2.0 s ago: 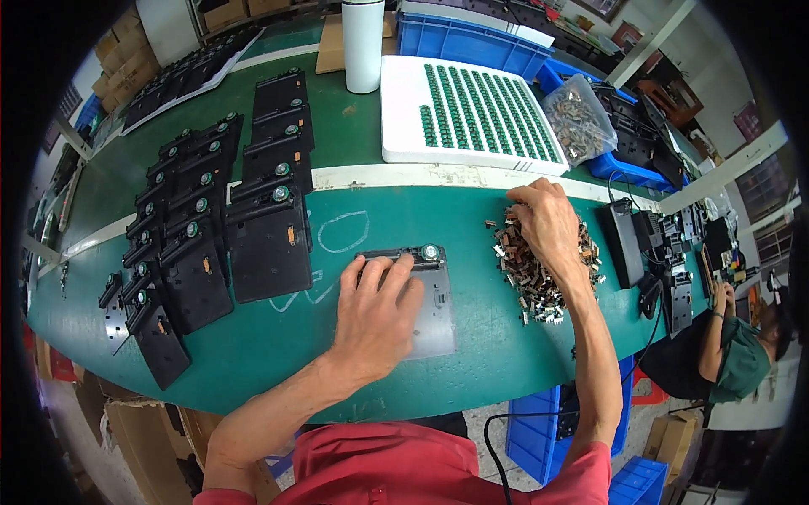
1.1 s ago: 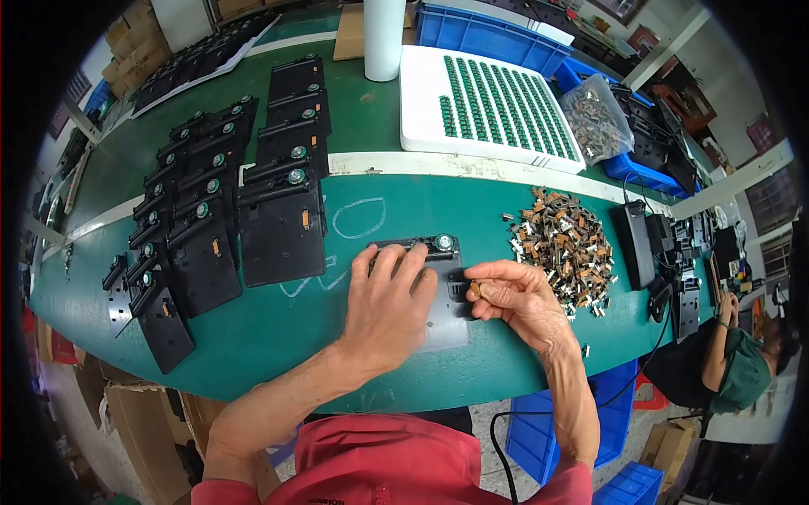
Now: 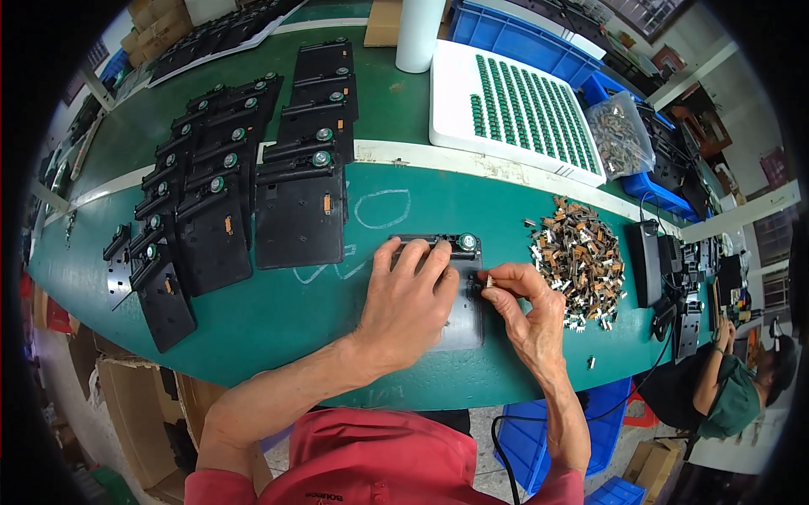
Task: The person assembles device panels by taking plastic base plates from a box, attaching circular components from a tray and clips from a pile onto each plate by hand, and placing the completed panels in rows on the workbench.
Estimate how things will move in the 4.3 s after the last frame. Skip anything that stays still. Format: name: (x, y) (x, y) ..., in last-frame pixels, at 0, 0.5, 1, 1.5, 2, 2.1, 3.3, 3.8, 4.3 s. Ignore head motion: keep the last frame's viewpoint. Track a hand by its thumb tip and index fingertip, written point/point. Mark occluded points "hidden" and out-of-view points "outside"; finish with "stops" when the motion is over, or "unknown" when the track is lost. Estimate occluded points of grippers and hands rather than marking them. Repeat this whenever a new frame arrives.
small brown metal clip: (488, 282) (485, 288) (484, 288) (480, 289) (479, 293) (479, 293) (473, 289) (463, 287) (464, 286)
left hand: (438, 296)/(446, 275) (435, 296)/(447, 275) (436, 296)/(448, 275) (432, 298)/(448, 275) (431, 299)/(448, 275) (431, 299)/(448, 275) (439, 293)/(451, 263) (427, 273)/(441, 247) (417, 263)/(440, 237)
right hand: (489, 291)/(490, 276) (491, 289)/(486, 277) (486, 296)/(484, 277) (480, 298)/(478, 279) (479, 300)/(478, 282) (479, 300)/(479, 284) (481, 303)/(482, 281) (475, 299)/(477, 285) (476, 297)/(480, 285)

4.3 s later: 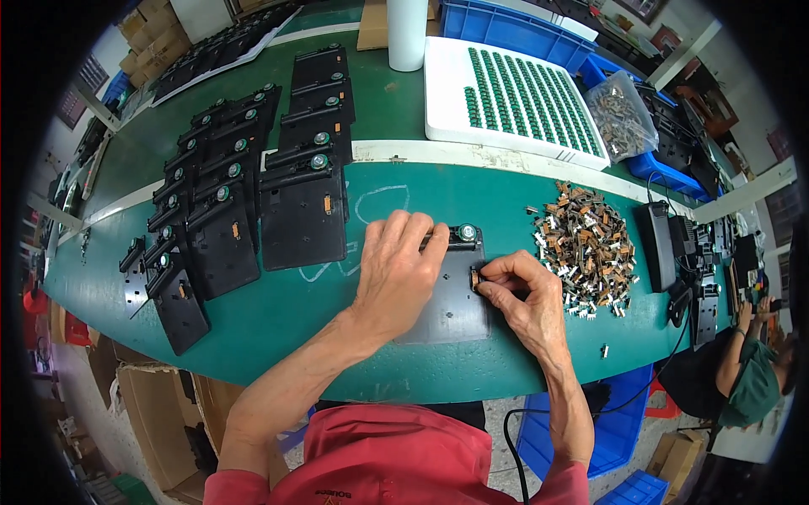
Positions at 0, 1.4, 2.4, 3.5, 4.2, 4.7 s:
black plastic base plate: (437, 285) (122, 294) (138, 301) stops
black plastic base plate: hidden hidden hidden (199, 452) (199, 452) (180, 424)
small brown metal clip: (475, 279) (135, 264) (145, 286) (149, 278) stops
left hand: (420, 256)/(441, 229) (121, 275)/(113, 252) (129, 293)/(126, 275) (208, 398)/(194, 389) (212, 390)/(200, 384) (181, 439)/(185, 433)
right hand: (481, 288)/(485, 275) (513, 269)/(515, 267) (521, 269)/(524, 268) (540, 258)/(541, 251) (532, 260)/(536, 252) (530, 257)/(534, 251)

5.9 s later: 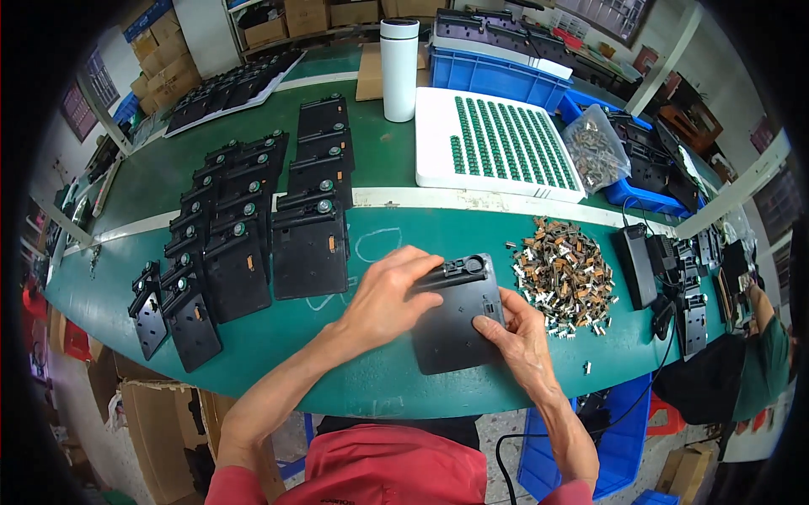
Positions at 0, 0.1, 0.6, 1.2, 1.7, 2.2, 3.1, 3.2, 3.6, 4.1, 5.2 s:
black plastic base plate: (456, 316) (454, 315) (448, 320) (449, 325) (445, 325) (444, 326) (442, 327) (442, 327) hidden hidden (439, 326)
round green and silver component: hidden hidden hidden hidden (474, 159) (469, 270) (464, 276) stops
right hand: (475, 322)/(477, 293) (473, 319)/(482, 291) (494, 185)/(492, 178) (460, 141)/(458, 143) (477, 147)/(470, 152) (476, 276)/(467, 261) (469, 291)/(475, 278) (470, 289)/(475, 277) (473, 283)/(470, 272) (492, 270)/(490, 261) (531, 272)/(527, 261)

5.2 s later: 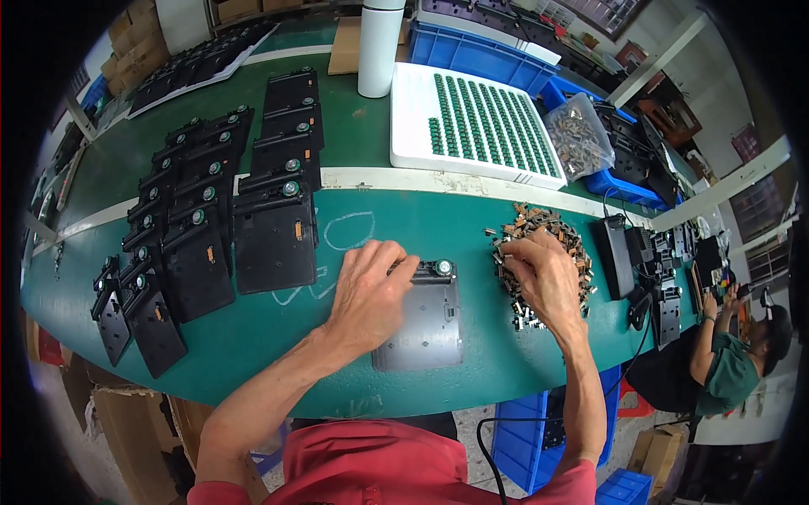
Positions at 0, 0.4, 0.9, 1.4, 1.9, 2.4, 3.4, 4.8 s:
small brown metal clip: hidden hidden (461, 313) (458, 312) (458, 313) (452, 311) hidden (478, 313)
right hand: (512, 262)/(509, 250) (492, 237)/(492, 228) (462, 323)/(459, 304) (455, 326)/(458, 307) (459, 323)/(461, 309) (467, 323)/(452, 311) (470, 327)/(458, 312) (482, 319)/(474, 306)

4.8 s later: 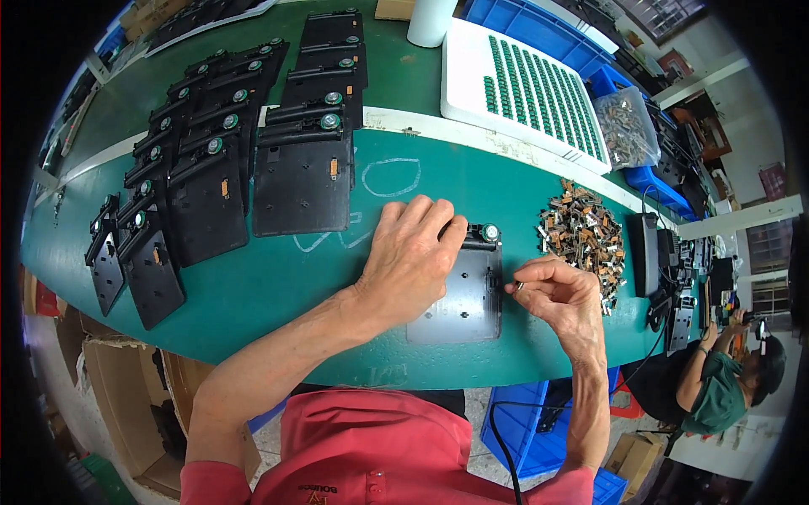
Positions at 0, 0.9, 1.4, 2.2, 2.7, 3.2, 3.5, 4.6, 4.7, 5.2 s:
black plastic base plate: (455, 285) (457, 289) (455, 289) (452, 290) (452, 289) (450, 291) (453, 286) (88, 291) (93, 299) (105, 281)
round green and silver component: (490, 232) (490, 232) (490, 232) (490, 232) (490, 232) (490, 232) (490, 232) (73, 246) (79, 257) (99, 239)
small brown metal clip: (518, 285) (498, 281) (493, 283) (492, 287) (489, 285) (487, 289) (489, 286) (93, 263) (97, 274) (116, 262)
left hand: (442, 247)/(457, 226) (429, 256)/(454, 231) (425, 258)/(455, 230) (425, 259)/(454, 231) (426, 255)/(455, 230) (432, 253)/(455, 230) (435, 252)/(458, 229) (78, 278)/(72, 260) (80, 287)/(74, 270) (95, 269)/(90, 250)
right hand: (521, 293)/(515, 277) (498, 292)/(500, 274) (496, 292)/(497, 274) (499, 294)/(500, 284) (498, 299)/(499, 284) (495, 300)/(491, 282) (496, 299)/(498, 279) (526, 281)/(526, 270) stops

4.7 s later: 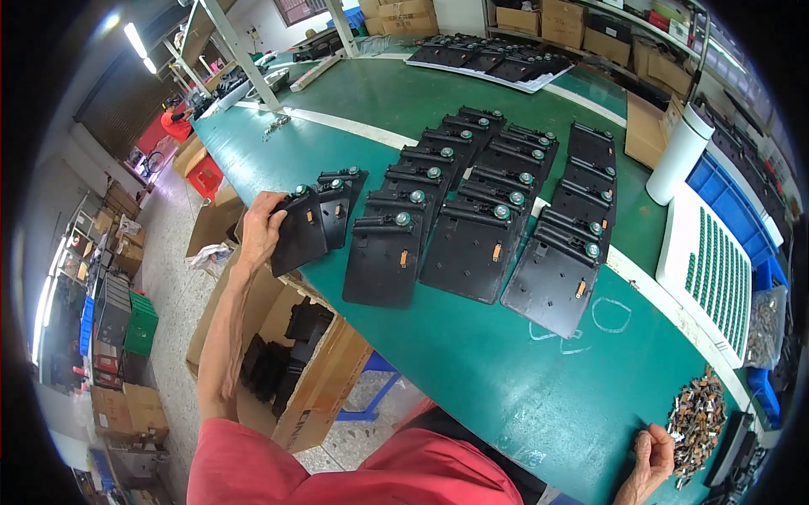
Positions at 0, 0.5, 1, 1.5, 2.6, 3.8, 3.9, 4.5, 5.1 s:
black plastic base plate: (297, 234) (317, 229) stops
black plastic base plate: hidden hidden hidden hidden (295, 336) (613, 433) (613, 427) (622, 421) (611, 400)
round green and silver component: (300, 191) (325, 192) (325, 193) (329, 189) (329, 189) hidden hidden hidden hidden
small brown metal clip: (310, 217) (332, 221) (331, 223) (336, 219) (336, 219) hidden hidden hidden hidden
left hand: (281, 211)/(284, 195) (304, 210)/(309, 192) (302, 214)/(304, 193) (271, 346)/(257, 333) (288, 339)/(275, 331) (631, 390)/(656, 367) (631, 384)/(656, 357) (633, 349)/(650, 339) (637, 362)/(636, 347)
right hand: (644, 435)/(648, 427) (645, 437)/(649, 430) (643, 438)/(647, 432) (649, 436)/(654, 431) (654, 434)/(658, 428) (630, 445)/(639, 409) (633, 444)/(644, 408) (639, 432)/(644, 404) (627, 440)/(639, 414)

